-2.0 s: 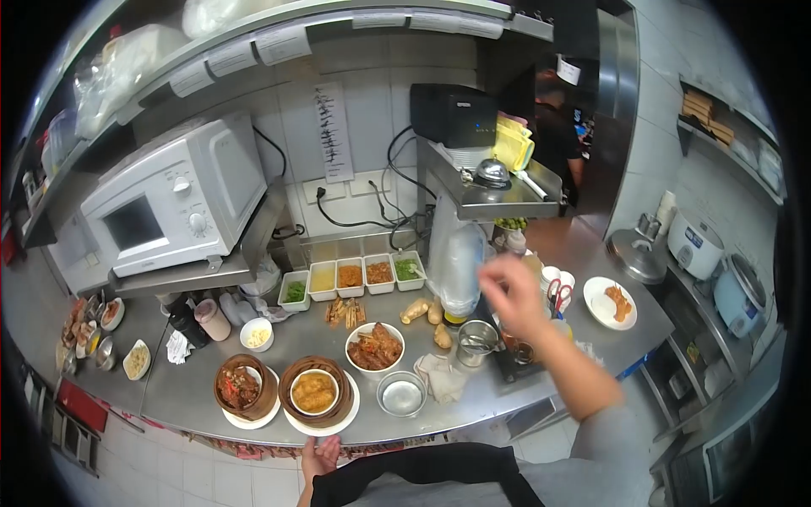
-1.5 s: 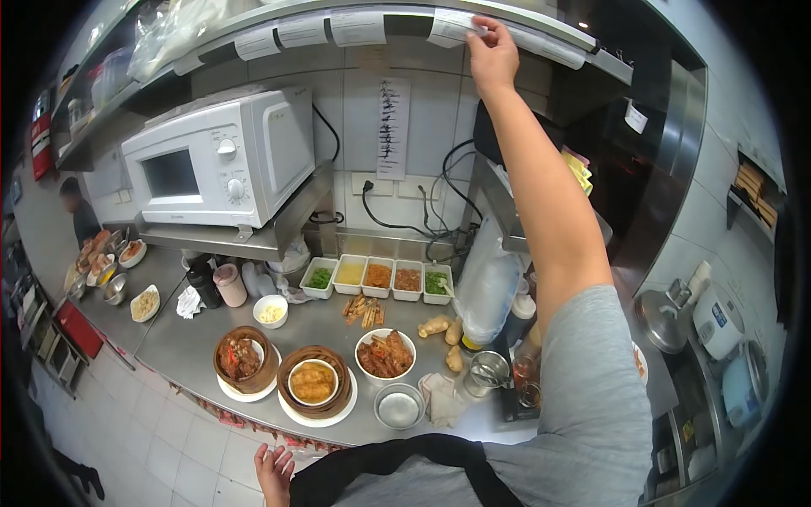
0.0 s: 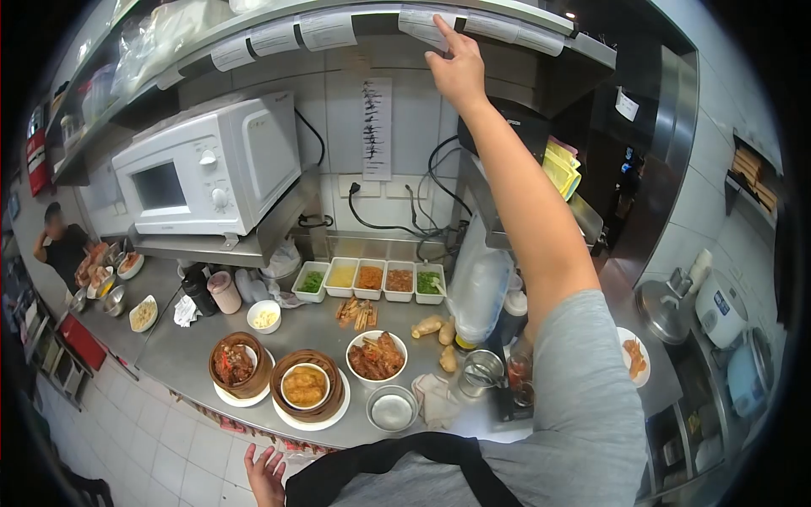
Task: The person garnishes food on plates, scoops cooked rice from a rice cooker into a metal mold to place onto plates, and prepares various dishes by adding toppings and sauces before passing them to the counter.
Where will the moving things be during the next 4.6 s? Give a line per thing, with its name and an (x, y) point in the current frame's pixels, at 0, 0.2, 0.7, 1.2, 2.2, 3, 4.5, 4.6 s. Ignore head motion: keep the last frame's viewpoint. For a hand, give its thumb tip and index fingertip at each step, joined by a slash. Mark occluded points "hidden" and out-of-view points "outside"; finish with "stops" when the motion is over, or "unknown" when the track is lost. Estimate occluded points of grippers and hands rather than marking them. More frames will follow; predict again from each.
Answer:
bamboo steamer of spare ribs with red chili: (237, 363) (237, 363) (237, 363) (237, 363) (237, 363) (217, 388) (459, 420) (461, 417)
small round white plate: (243, 383) (243, 383) (243, 383) (243, 383) (247, 378) (232, 403) (454, 433) (456, 429)
white paper order ticket: (424, 27) (431, 17) (409, 18) stops
left hand: (261, 456)/(252, 445) (258, 460)/(249, 448) (274, 471)/(262, 459) (285, 476)/(271, 464) (225, 395)/(228, 398) (201, 409)/(207, 404) (412, 421)/(416, 410) (415, 416)/(420, 406)
right hand: (431, 53)/(437, 19) (454, 48)/(460, 20) (506, 44)/(496, 21) (485, 37)/(508, 35) (401, 361)/(394, 347) (222, 358)/(228, 371) (539, 394)/(543, 391) (539, 394)/(541, 391)

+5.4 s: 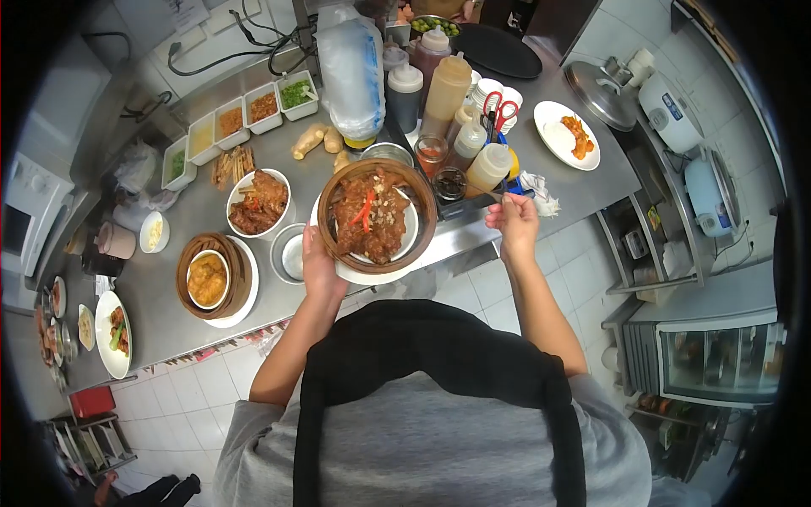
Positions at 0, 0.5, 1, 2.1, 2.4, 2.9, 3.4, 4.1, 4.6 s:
bamboo steamer of spare ribs with red chili: (376, 215) (383, 212) (376, 205) (566, 74) (586, 46) (536, 27) (507, 46) stops
small round white plate: (374, 232) (383, 228) (381, 223) (558, 100) (576, 61) (530, 36) (503, 54) stops
small metal spoon: (480, 191) (426, 196) (464, 166) hidden hidden (463, 185) (463, 185) (463, 185) hidden
spoonful of black beans: hidden (392, 191) (368, 196) (569, 61) (586, 33) hidden hidden hidden hidden
left hand: (316, 225)/(325, 211) (325, 223)/(331, 207) (320, 218)/(329, 203) (511, 66)/(508, 60) (544, 32)/(541, 40) (509, 90)/(482, 92) (370, 258)/(362, 250) (297, 215)/(288, 217) (214, 166)/(211, 167)
right hand: (506, 197)/(505, 196) (473, 201)/(467, 195) (500, 183)/(497, 178) (597, 98)/(576, 90) (609, 68)/(589, 63) (556, 49)/(545, 42) (517, 56)/(512, 56) (577, 28)/(573, 34) (693, 101)/(688, 101)

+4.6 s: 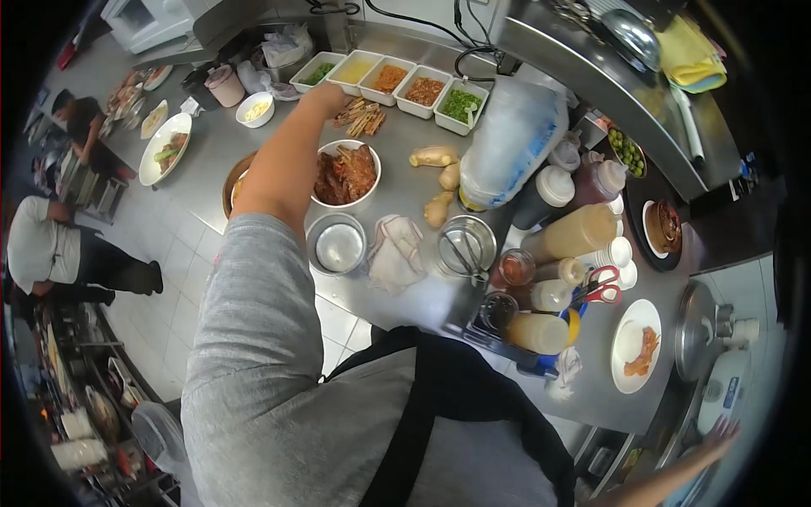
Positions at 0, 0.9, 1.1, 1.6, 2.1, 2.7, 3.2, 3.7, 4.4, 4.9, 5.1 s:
wooden clothespin: hidden (350, 85) (407, 216) (694, 276) (656, 258) (721, 326) hidden hidden hidden hidden hidden
white paper order ticket: hidden hidden hidden hidden hidden hidden hidden hidden (140, 17) (166, 140) (157, 96)
left hand: (341, 105)/(339, 104) (362, 80)/(364, 69) (509, 248)/(513, 203) (664, 376)/(670, 335) (639, 325)/(621, 273) (509, 448)/(508, 385) (133, 395)/(127, 337) (108, 358)/(107, 309) (166, 91)/(155, 31) (160, 140)/(166, 130) (158, 98)/(155, 95)
right hand: (741, 426)/(739, 419) (696, 449)/(701, 442) (585, 395)/(606, 381) (711, 306)/(709, 298) (674, 269)/(671, 267) unknown

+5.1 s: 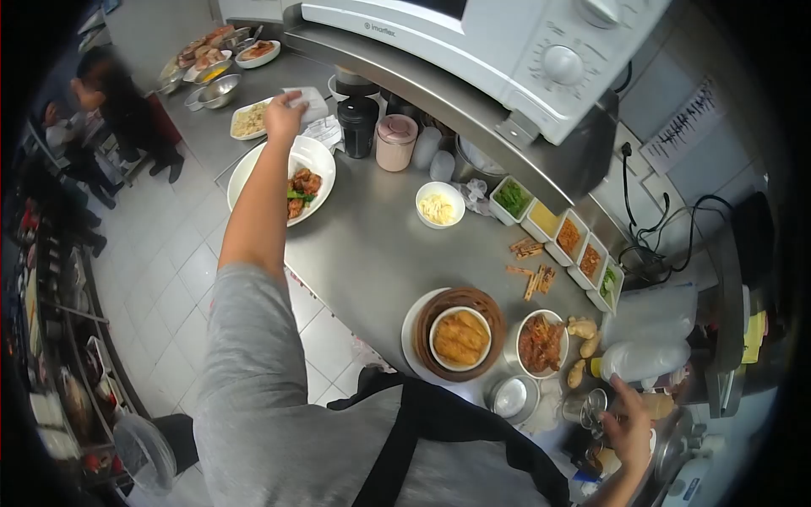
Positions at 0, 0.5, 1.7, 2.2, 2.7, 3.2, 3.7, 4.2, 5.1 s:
white paper order ticket: (307, 104) (319, 129) (335, 128) (337, 126) (333, 133) stops
pinch of chopped green onion: hidden hidden hidden hidden hidden hidden (543, 187) (525, 232) (467, 350)
left hand: (306, 108)/(299, 98) (321, 126)/(322, 120) (337, 107)/(341, 103) (331, 116)/(337, 112) (334, 134)/(339, 130) (464, 190)/(467, 186) (518, 195)/(518, 192) (520, 190)/(515, 186) (481, 337)/(472, 335)
right hand: (606, 421)/(619, 379) (611, 419)/(627, 392) (588, 321)/(593, 305) (544, 194)/(546, 192) (549, 191)/(553, 188) (554, 179)/(551, 177) (554, 189)/(550, 187) (533, 191)/(531, 189) (524, 362)/(524, 351)

